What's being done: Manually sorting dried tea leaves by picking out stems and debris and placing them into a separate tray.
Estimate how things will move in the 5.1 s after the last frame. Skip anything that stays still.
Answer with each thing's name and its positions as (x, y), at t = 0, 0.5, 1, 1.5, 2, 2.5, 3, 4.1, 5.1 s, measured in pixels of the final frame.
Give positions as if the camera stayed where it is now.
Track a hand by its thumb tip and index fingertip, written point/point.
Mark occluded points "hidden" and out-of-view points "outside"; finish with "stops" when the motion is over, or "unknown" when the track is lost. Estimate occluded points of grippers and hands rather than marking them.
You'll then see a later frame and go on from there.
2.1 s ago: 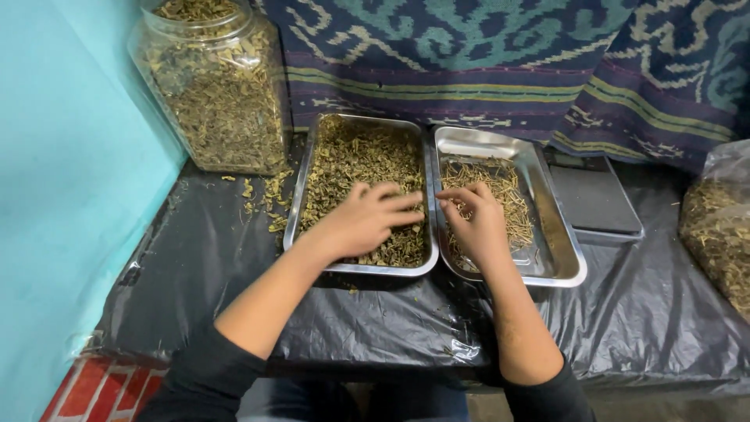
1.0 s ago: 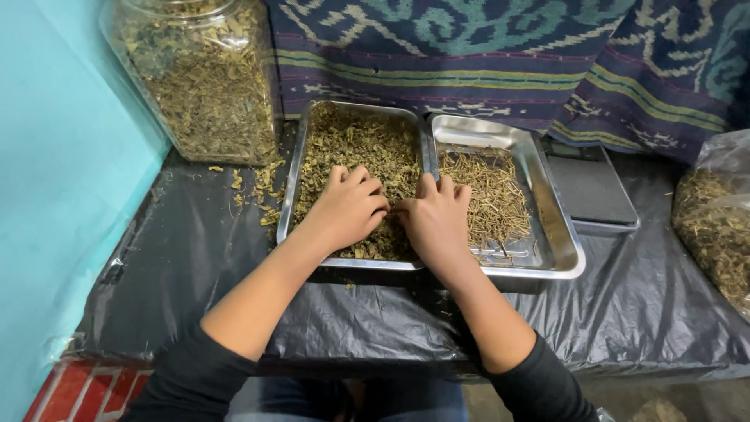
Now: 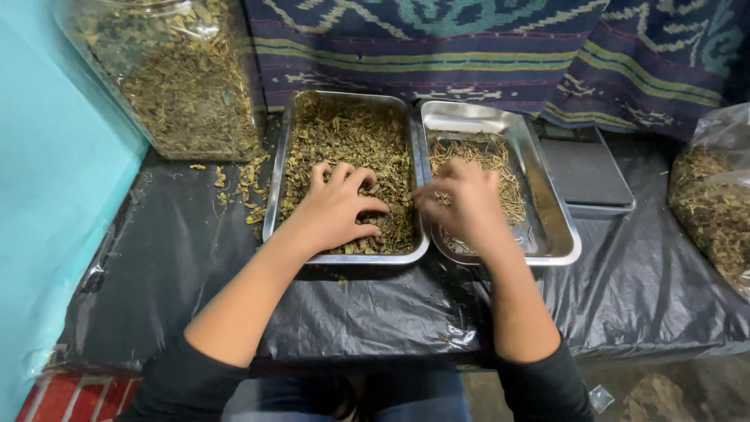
dried green tea leaves: (354, 162) (362, 172) (359, 170) (358, 178) (356, 180) (356, 179) (357, 167) (353, 178) (352, 166)
left hand: (378, 228)/(380, 212) (354, 188)/(361, 184) (371, 221)/(368, 216) (356, 179)/(366, 178) (327, 176)/(340, 181) (324, 180)/(341, 185) (326, 180)/(350, 181) (323, 153)/(325, 137) (362, 188)/(363, 183)
right hand: (429, 201)/(426, 196) (403, 199)/(404, 194) (420, 203)/(415, 200) (451, 172)/(444, 161) (400, 189)/(399, 184) (389, 192)/(378, 185) (373, 212)/(375, 205) (434, 170)/(440, 174) (377, 118)/(379, 122)

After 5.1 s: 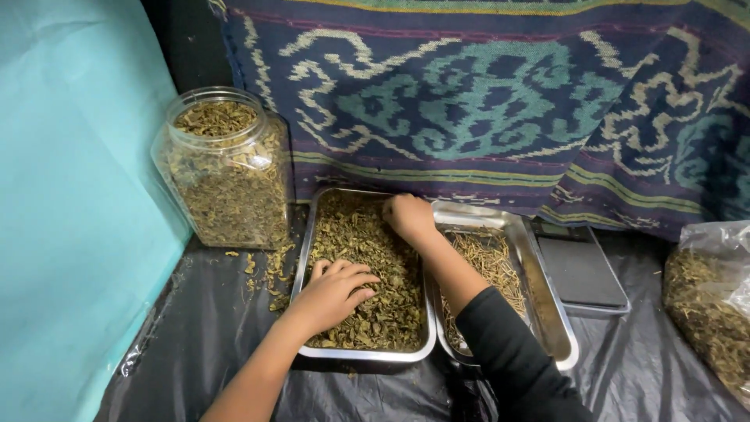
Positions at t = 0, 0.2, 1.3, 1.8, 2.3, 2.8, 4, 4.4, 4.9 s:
dried green tea leaves: (368, 267) (372, 269) (367, 276) (371, 270) (375, 280) stops
left hand: (376, 290)/(377, 281) (376, 290)/(377, 281) (357, 276)/(360, 275) (368, 306)/(374, 279) (363, 287)/(369, 264) (363, 286)/(361, 274) (368, 289)/(382, 282) (381, 305)/(374, 308) (361, 284)/(363, 284)
right hand: (390, 215)/(393, 217) (387, 221)/(390, 222) (393, 264)/(390, 245) (430, 271)/(424, 268) (385, 365)/(378, 363) outside (414, 286)/(411, 275) (427, 280)/(421, 274) (429, 282)/(423, 275)

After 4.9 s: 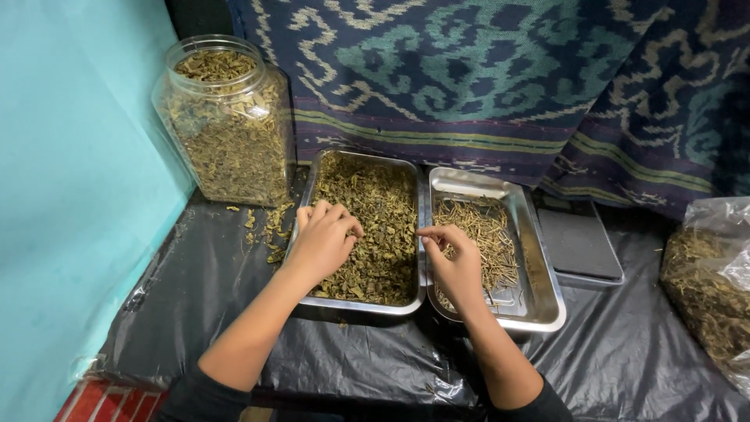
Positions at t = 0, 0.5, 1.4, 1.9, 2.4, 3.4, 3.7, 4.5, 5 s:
left hand: (354, 241)/(357, 241) (356, 249)/(359, 254) (337, 253)/(342, 236) (358, 255)/(361, 235) (350, 239)/(351, 234) (390, 257)/(377, 250) (382, 251)/(368, 231) (360, 245)/(362, 241) (366, 234)/(368, 232)
right hand: (422, 243)/(416, 236) (421, 243)/(416, 236) (422, 243)/(417, 237) (417, 247)/(413, 239) (426, 243)/(421, 237) (386, 254)/(383, 254) (398, 253)/(397, 250) (452, 245)/(465, 208) (430, 243)/(431, 225)

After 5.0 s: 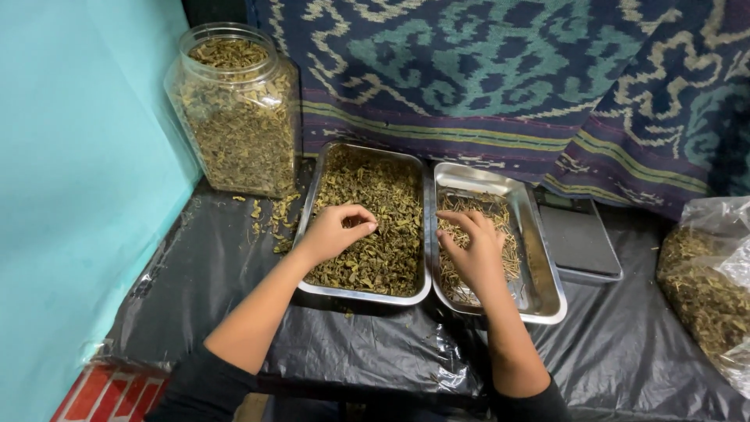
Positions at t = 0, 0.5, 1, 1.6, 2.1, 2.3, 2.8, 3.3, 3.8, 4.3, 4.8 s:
thin tea stem: (377, 225) (380, 234) (406, 234) hidden hidden hidden hidden hidden hidden hidden hidden
left hand: (374, 225)/(376, 224) (380, 236)/(381, 231) (379, 225)/(381, 218) (381, 272)/(394, 260) (360, 222)/(366, 221) (372, 250)/(365, 247) (371, 229)/(372, 228) (383, 245)/(380, 243) (379, 214)/(377, 216) (334, 230)/(355, 217) (367, 275)/(382, 259)
right hand: (437, 236)/(438, 218) (415, 239)/(410, 224) (405, 239)/(407, 232) (494, 218)/(501, 198) (492, 218)/(498, 200) (491, 218)/(497, 200) (483, 219)/(487, 201) (477, 219)/(480, 201) (475, 220)/(477, 203) stops

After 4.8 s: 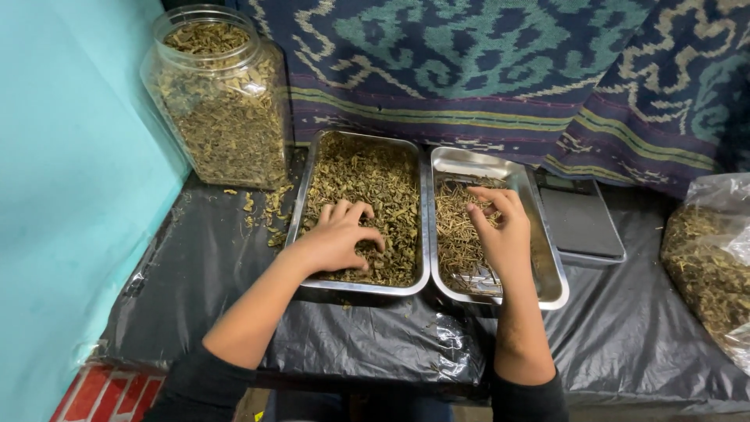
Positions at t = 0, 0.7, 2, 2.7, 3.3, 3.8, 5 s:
thin tea stem: hidden hidden hidden hidden (391, 236) (457, 217) hidden
left hand: (362, 265)/(377, 249) (367, 230)/(362, 231) (356, 246)/(358, 246) (369, 236)/(371, 238) (392, 235)/(377, 229) (363, 253)/(356, 252) (384, 230)/(383, 226)
right hand: (468, 208)/(469, 190) (470, 207)/(470, 190) (464, 209)/(465, 192) (453, 213)/(454, 198) (395, 239)/(394, 238) (455, 219)/(459, 220) (395, 240)/(395, 229)

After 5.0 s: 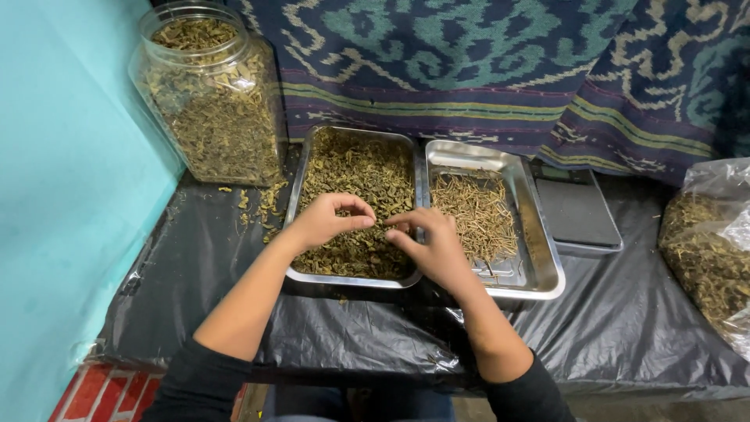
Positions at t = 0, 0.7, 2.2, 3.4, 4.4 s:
left hand: (376, 225)/(375, 220) (351, 212)/(354, 206) (348, 213)/(347, 212) (342, 214)/(353, 210) (362, 225)/(362, 222)
right hand: (386, 234)/(387, 223) (384, 262)/(389, 253) (396, 245)/(396, 235) stops

